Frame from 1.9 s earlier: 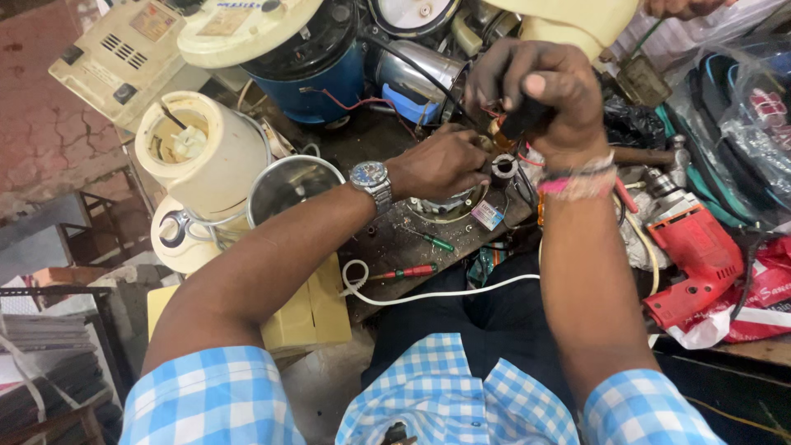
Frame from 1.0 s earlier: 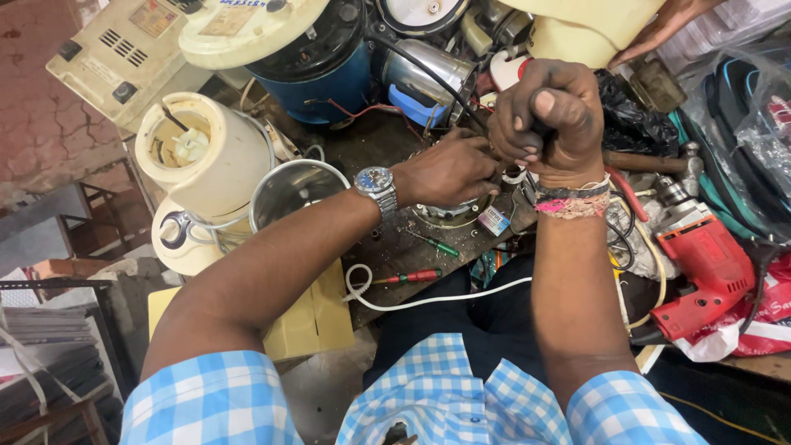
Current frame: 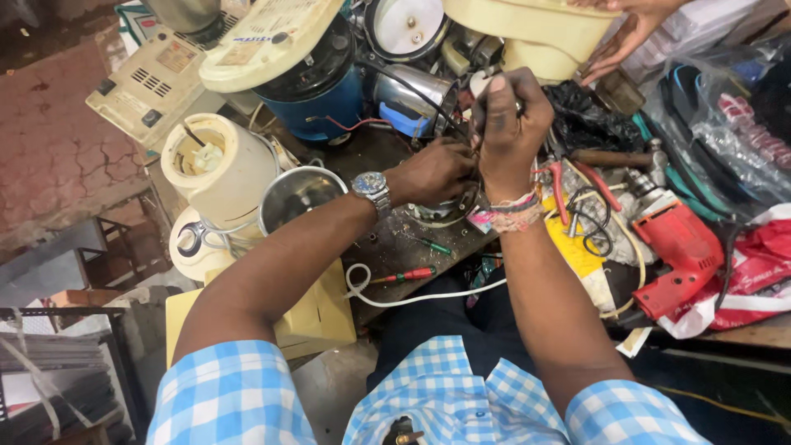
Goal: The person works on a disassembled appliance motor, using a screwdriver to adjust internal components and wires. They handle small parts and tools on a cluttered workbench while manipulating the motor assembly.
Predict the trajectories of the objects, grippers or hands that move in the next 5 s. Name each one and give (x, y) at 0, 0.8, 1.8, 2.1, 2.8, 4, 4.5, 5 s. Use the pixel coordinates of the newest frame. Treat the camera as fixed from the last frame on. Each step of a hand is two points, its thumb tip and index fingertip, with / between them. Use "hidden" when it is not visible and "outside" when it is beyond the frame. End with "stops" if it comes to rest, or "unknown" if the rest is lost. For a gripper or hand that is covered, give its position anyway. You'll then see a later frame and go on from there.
black-handled screwdriver: (484, 124) (488, 117) (491, 55) (488, 63) (484, 65) (484, 56) (471, 62) (483, 159)
round metal motor assembly: (438, 204) (432, 204) (435, 186) (436, 185) (437, 183) (442, 175) (438, 177) (435, 190)
left hand: (473, 192)/(478, 176) (477, 185)/(486, 174) (468, 140)/(467, 129) (470, 137)/(469, 128) (469, 162)/(466, 137) (463, 177)/(465, 122) (461, 180)/(462, 123) (470, 171)/(466, 130)
right hand: (500, 80)/(490, 101) (515, 76)/(504, 100) (473, 77)/(484, 12) (464, 83)/(482, 18) (480, 63)/(477, 18) outside/(485, 34) (470, 7)/(479, 32) (496, 127)/(490, 146)

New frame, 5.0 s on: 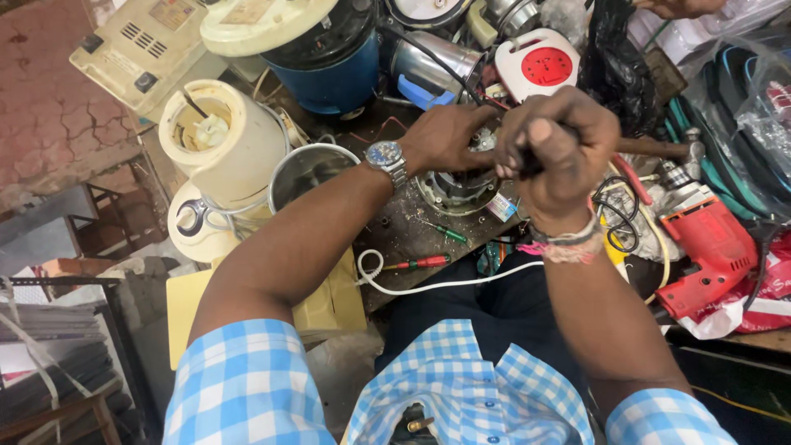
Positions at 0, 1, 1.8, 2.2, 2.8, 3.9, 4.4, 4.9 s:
black-handled screwdriver: (529, 158) (521, 129) (500, 116) (509, 111) (512, 118) (490, 100) (505, 27) (487, 39)
round metal motor assembly: (457, 180) (461, 181) (461, 181) (460, 180) (450, 188) (455, 170) (465, 165) (472, 163)
left hand: (496, 162)/(494, 117) (500, 160)/(495, 121) (506, 163)/(511, 120) (492, 160)/(491, 116) (485, 152)/(481, 135) (481, 119)/(481, 102) (454, 127)/(470, 105) (458, 129)/(452, 111)
right hand: (551, 124)/(536, 143) (546, 88)/(532, 118) (488, 135)/(465, 137) (488, 109)/(478, 123) (495, 86)/(486, 100) (445, 117)/(476, 76) (475, 59)/outside (471, 70)/outside

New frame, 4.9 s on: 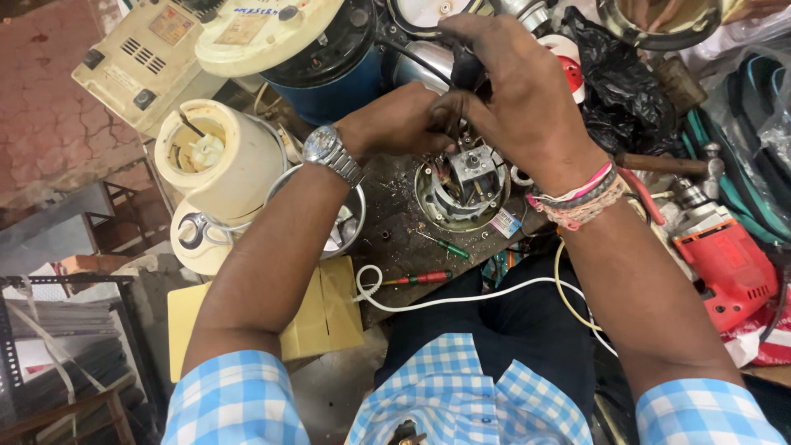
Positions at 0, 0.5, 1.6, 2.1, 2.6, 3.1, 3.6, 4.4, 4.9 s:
black-handled screwdriver: (466, 72) (458, 74) (448, 75) (450, 75) (453, 75) (444, 81) (437, 84) (416, 83) (420, 80)
left hand: (447, 151)/(441, 132) (446, 149)/(449, 123) (443, 148)/(437, 130) (441, 145)/(441, 124) (413, 166)/(423, 157) (405, 151)/(421, 141) (416, 146)/(440, 131) (502, 206)/(502, 193) (492, 192)/(504, 168)
right hand: (452, 100)/(452, 31) (446, 105)/(450, 35) (449, 106)/(429, 35) (449, 105)/(432, 32) (448, 104)/(432, 35) (433, 110)/(435, 43) (424, 113)/(428, 44) (401, 97)/(397, 74) (388, 81)/(401, 90)

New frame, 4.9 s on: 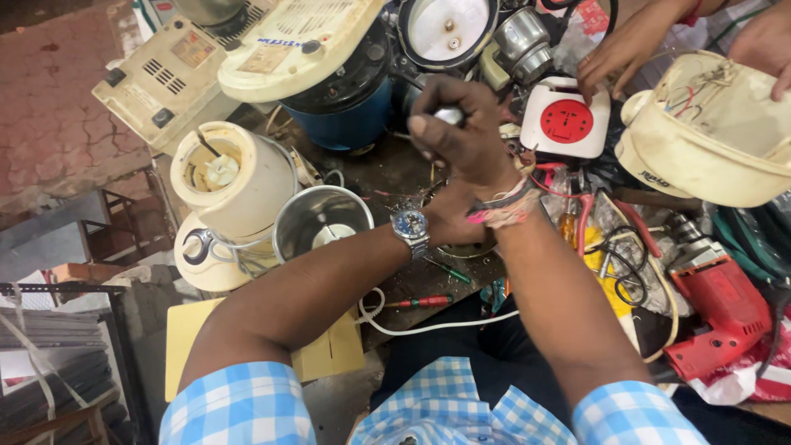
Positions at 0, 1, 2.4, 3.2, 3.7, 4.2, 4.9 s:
black-handled screwdriver: (446, 126) (479, 127) (562, 223) stops
round metal motor assembly: (463, 229) (482, 248) (507, 237) (481, 230) (482, 227) (482, 228) (487, 239)
left hand: (500, 226)/(512, 203) (498, 216)/(530, 194) (496, 208)/(489, 174) (472, 174)/(468, 156) (474, 174)/(468, 154) (475, 180)/(469, 159) (487, 166)/(484, 149)
right hand: (415, 124)/(424, 130) (456, 135)/(488, 110) (503, 249)/(515, 236) (476, 213)/(481, 173) (470, 212)/(481, 180) (469, 218)/(483, 191) (504, 262)/(513, 250)

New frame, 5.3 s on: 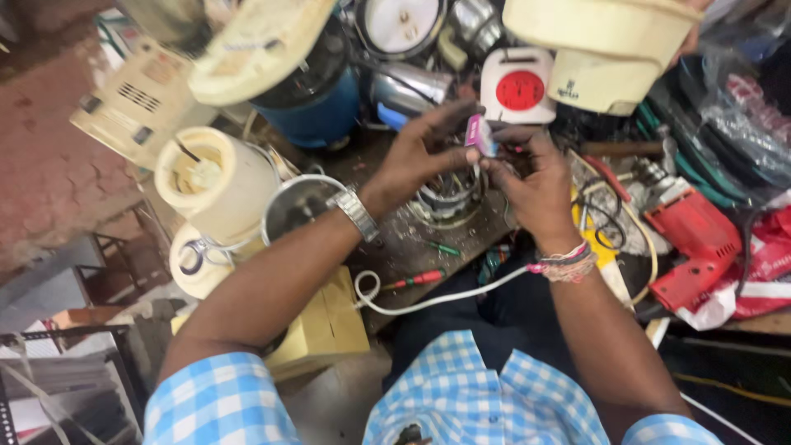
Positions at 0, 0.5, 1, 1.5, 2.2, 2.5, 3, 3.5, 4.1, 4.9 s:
small blue and pink box: (480, 135) (441, 127) (452, 143) (456, 138) (452, 128) (443, 127) (439, 129) (468, 178) (451, 166) (396, 250)
left hand: (471, 156)/(471, 100) (448, 149)/(451, 98) (439, 153)/(446, 111) (447, 153)/(452, 113) (454, 154)/(456, 114) (453, 152)/(455, 90) (445, 149)/(451, 101) (491, 211)/(489, 165) (482, 166)/(471, 159) (458, 119)/(447, 103)
right hand: (485, 162)/(497, 137) (473, 137)/(469, 121) (458, 143)/(469, 120) (470, 135)/(472, 121) (474, 135)/(474, 125) (463, 145)/(458, 120) (460, 141)/(470, 124) (499, 183)/(480, 181) (479, 188)/(452, 194) (463, 234)/(466, 234)

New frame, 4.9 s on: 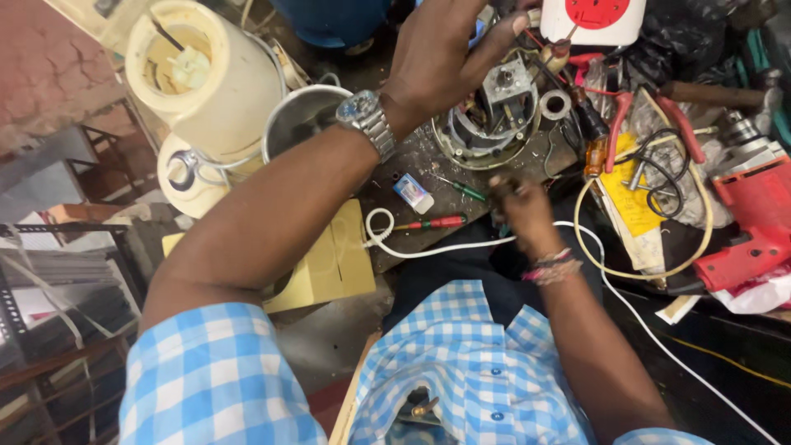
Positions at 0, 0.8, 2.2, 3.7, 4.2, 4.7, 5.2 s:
round metal motor assembly: (487, 114) (487, 114) (501, 110) (495, 110) (493, 112) (495, 117) (503, 116)
small brass-tipped carbon brush: hidden (512, 161) (520, 142) (496, 137) (499, 121) stops
left hand: (521, 25)/(509, 0) (476, 0)/(460, 9) (484, 73)/(490, 58) (480, 79)/(490, 65) (483, 83)/(490, 65) (479, 127)/(495, 57) (487, 124)/(496, 60)
right hand: (489, 178)/(491, 178) (522, 169)/(531, 157) (505, 140)/(515, 140) (501, 142)/(504, 137) (502, 132)/(506, 128) (509, 131)/(511, 126) (502, 132)/(507, 124)

